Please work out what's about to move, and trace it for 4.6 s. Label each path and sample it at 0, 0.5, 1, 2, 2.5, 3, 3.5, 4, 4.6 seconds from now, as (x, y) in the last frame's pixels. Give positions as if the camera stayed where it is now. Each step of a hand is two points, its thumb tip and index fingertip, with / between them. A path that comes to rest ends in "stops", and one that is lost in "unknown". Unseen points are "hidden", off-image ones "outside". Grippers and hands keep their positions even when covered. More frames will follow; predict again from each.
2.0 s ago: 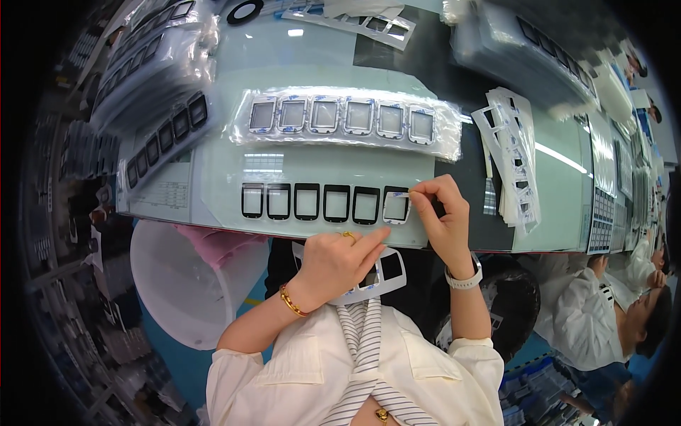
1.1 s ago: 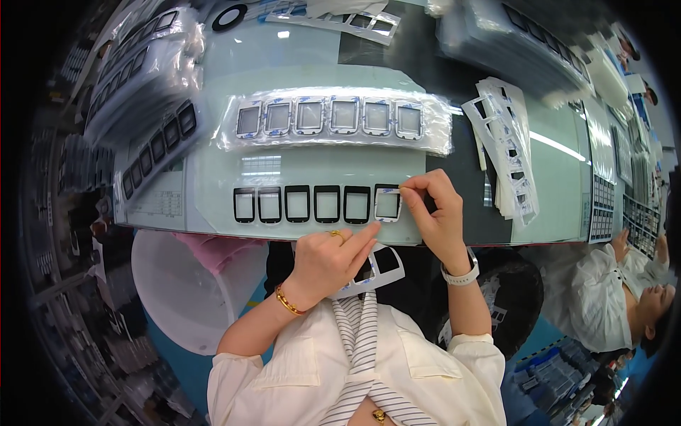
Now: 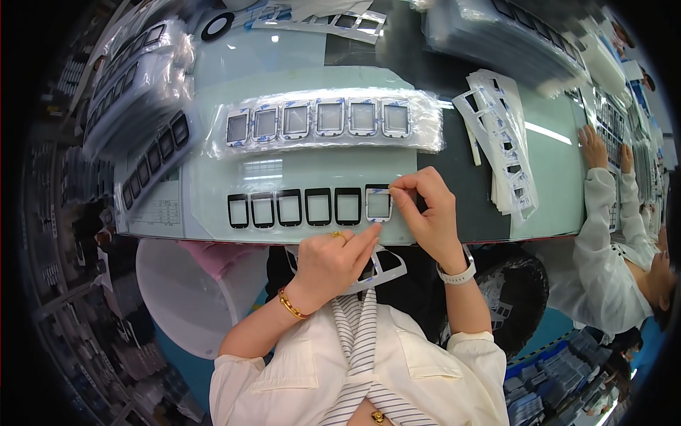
white die-cut adhesive backing sheet: (367, 273) (373, 274) (371, 274) (363, 281) (358, 283) (343, 276) (344, 275) (344, 272) (351, 273)
white and blue adhesive frame: hidden hidden hidden hidden (368, 267) (355, 209) stops
left hand: (370, 241)/(377, 225) (375, 237)/(377, 227) (376, 245)/(390, 220) (371, 256)/(368, 215) (349, 260)/(352, 252) (343, 248)/(342, 240) (344, 245)/(344, 232) (342, 244)/(342, 227) (350, 244)/(358, 227)
right hand: (396, 192)/(397, 187) (395, 191)/(397, 187) (395, 192)/(397, 188) (384, 261)/(385, 242) (380, 262)/(378, 251) (377, 194)/(379, 190) (369, 194)/(372, 190) stops

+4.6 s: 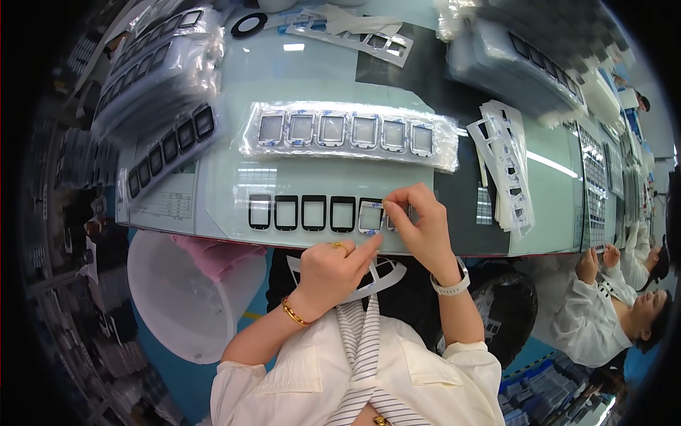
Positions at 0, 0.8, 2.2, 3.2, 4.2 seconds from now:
white die-cut adhesive backing sheet: (367, 279) (366, 282) (345, 276) (348, 278) (350, 281)
left hand: (367, 252)/(376, 236) (372, 251)/(378, 237) (337, 252)/(336, 241) (341, 252)/(343, 238) (351, 248)/(353, 236)
right hand: (388, 207)/(390, 202) (400, 205)/(399, 187) (362, 202)/(365, 200) (361, 202)/(363, 200) (363, 203)/(362, 194)

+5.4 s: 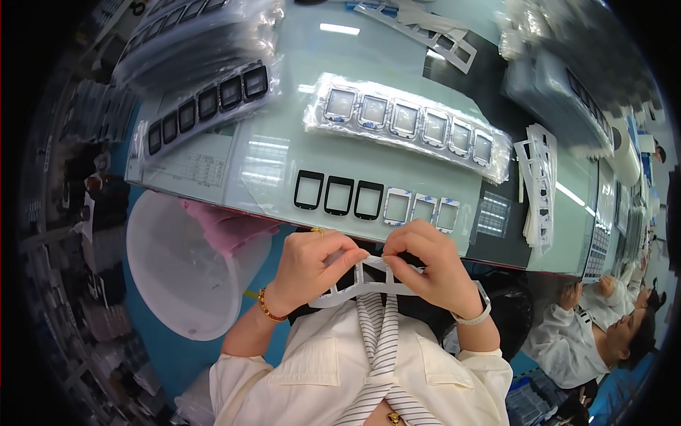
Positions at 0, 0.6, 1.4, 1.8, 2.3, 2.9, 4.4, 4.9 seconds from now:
white die-cut adhesive backing sheet: (369, 278) (364, 265) (366, 264) (368, 265) (371, 265) (373, 267) (343, 264) (333, 259)
white and blue adhesive frame: (375, 266) (369, 205) (367, 203) (366, 203) (366, 202) (365, 201) (348, 201) (348, 201)
white and blue adhesive frame: hidden hidden hidden hidden hidden hidden (347, 259) (344, 198)
left hand: (357, 255)/(350, 253) (356, 239)/(354, 229) (361, 239)/(361, 227) (366, 240)/(369, 226) (366, 235)/(369, 223) (371, 234)/(374, 224) (316, 234)/(314, 232) (331, 233)/(332, 220)
right hand: (390, 262)/(389, 254) (391, 191)/(394, 190) (389, 193)/(392, 190) (388, 193)/(391, 190) (387, 195)/(391, 190) (387, 188)/(390, 182) (366, 250)/(365, 243) (364, 185)/(366, 182)

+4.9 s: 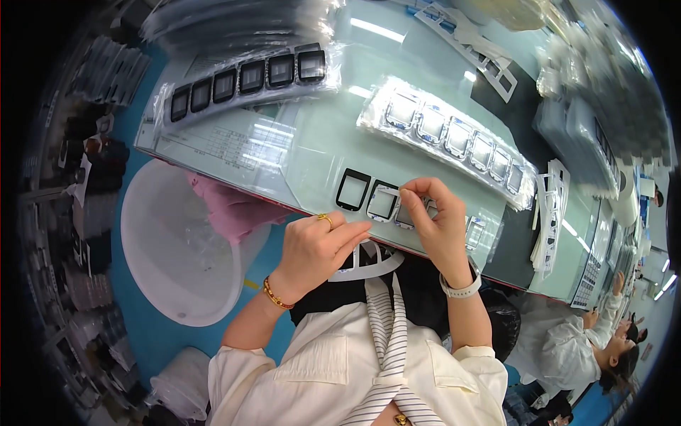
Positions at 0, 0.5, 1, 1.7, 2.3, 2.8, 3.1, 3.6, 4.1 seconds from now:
white die-cut adhesive backing sheet: (364, 263) (363, 263) (363, 261) (368, 264) (369, 267) (369, 270) (376, 266) (367, 267) (337, 267)
white and blue adhesive frame: hidden hidden hidden hidden hidden hidden hidden (365, 253) (368, 192)
left hand: (364, 236)/(368, 223) (364, 234)/(367, 224) (360, 233)/(366, 220) (371, 239)/(383, 228) (374, 236)/(384, 225) (374, 238)/(381, 224) (373, 257)/(368, 226) (362, 253)/(353, 250) (340, 233)/(330, 233)
right hand: (405, 193)/(406, 190) (406, 194)/(406, 191) (404, 194)/(406, 190) (402, 194)/(405, 190) (401, 190)/(404, 186) (423, 212)/(421, 180) (393, 261)/(388, 241) (385, 248)/(381, 239) (385, 184)/(386, 182)

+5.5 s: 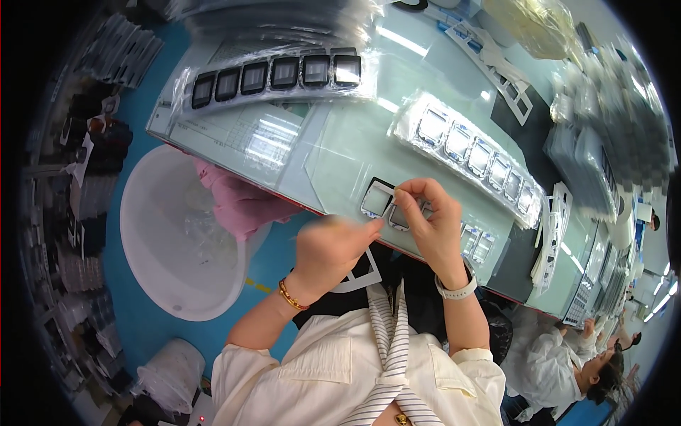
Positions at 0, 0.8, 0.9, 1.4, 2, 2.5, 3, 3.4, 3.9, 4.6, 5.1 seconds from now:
clear film strip with six black screen lenses: (436, 228) (436, 228) (436, 228) (436, 228) (436, 228) (436, 228) (436, 228) (436, 228) (436, 228) (436, 228) (473, 208)
white die-cut adhesive backing sheet: (360, 274) (359, 277) (370, 272) (493, 324) hidden hidden hidden hidden hidden hidden hidden
white and blue adhesive frame: (483, 247) (483, 247) (483, 247) (483, 247) (483, 247) (483, 247) (483, 247) (483, 247) (483, 247) (483, 247) (518, 236)
white and blue adhesive frame: (468, 241) (468, 241) (468, 241) (468, 241) (468, 241) (468, 241) (468, 241) (468, 241) (468, 241) (468, 241) (503, 227)
white and blue adhesive frame: (447, 235) (447, 235) (447, 235) (447, 235) (447, 235) (447, 235) (447, 235) (447, 235) (447, 235) (447, 235) (483, 214)
white and blue adhesive frame: (425, 224) (425, 224) (425, 224) (425, 224) (425, 224) (425, 224) (425, 224) (425, 224) (425, 224) (425, 224) (461, 202)
white and blue adhesive frame: (399, 216) (399, 216) (399, 216) (399, 216) (399, 216) (399, 216) (399, 216) (399, 216) (399, 216) (399, 216) (437, 193)
white and blue adhesive frame: (378, 200) (376, 200) (376, 200) (376, 200) (376, 200) (376, 200) (376, 200) (376, 200) (376, 200) (376, 200) (404, 181)
transparent protective cover film: hidden hidden hidden hidden (244, 149) (239, 146) (412, 199) (477, 223) (456, 228) (441, 223) (481, 211)
left hand: (371, 235)/(378, 221) (370, 233)/(376, 220) (371, 242)/(378, 228) (246, 171)/(242, 165) (185, 144)/(194, 148) (185, 143)/(186, 142) (352, 194)/(350, 184) (340, 190)/(350, 174) (355, 200)/(363, 187) (355, 207)/(362, 160) (379, 182)/(385, 145)
right hand: (400, 194)/(402, 191) (412, 193)/(410, 169) (423, 211)/(432, 170) (484, 296)/(487, 288) (473, 319)/(476, 308) (477, 312)/(478, 285) (429, 186)/(417, 149) (574, 252)/(582, 259) (527, 246)/(526, 234) (480, 245)/(500, 231) (534, 237)/(539, 238)

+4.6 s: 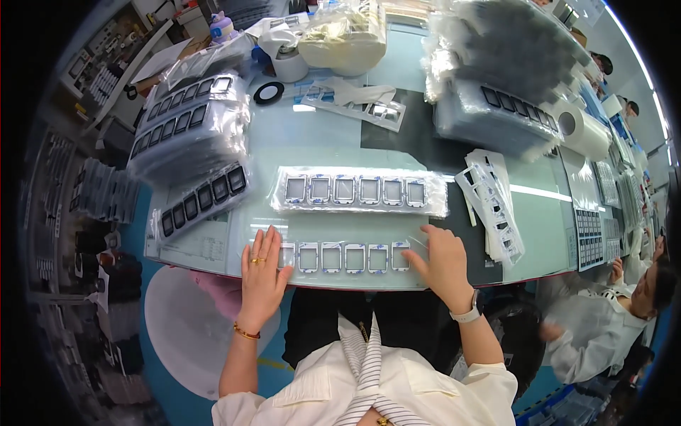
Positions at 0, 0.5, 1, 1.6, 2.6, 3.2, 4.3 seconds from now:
clear film strip with six black screen lenses: (344, 257) (356, 229) (358, 189) stops
white and blue adhesive frame: (400, 256) (426, 228) (415, 190) stops
white and blue adhesive frame: (378, 258) (398, 229) (393, 190) stops
white and blue adhesive frame: (354, 258) (370, 229) (370, 190) stops
white and blue adhesive frame: (332, 257) (342, 231) (346, 188) stops
white and blue adhesive frame: (308, 257) (315, 234) (322, 188) stops
white and blue adhesive frame: (286, 257) (289, 237) (298, 189) stops
transparent protective cover film: (344, 253) (355, 229) (357, 188) stops
clear film strip with six black screen lenses: (198, 201) (198, 201) (198, 201) (197, 203) (335, 255) stops
left hand: (287, 268)/(275, 233) (288, 244)/(280, 217) (289, 184)/(276, 164) (245, 195)/(235, 170) (397, 284)/(402, 259) (403, 278)/(407, 273) (382, 246)/(383, 245)
right hand: (407, 254)/(421, 232) (442, 220)/(450, 218) (432, 185)/(444, 166) (410, 250)/(414, 234) (417, 276)/(419, 272) (414, 278)/(419, 277) (425, 253)/(432, 255)

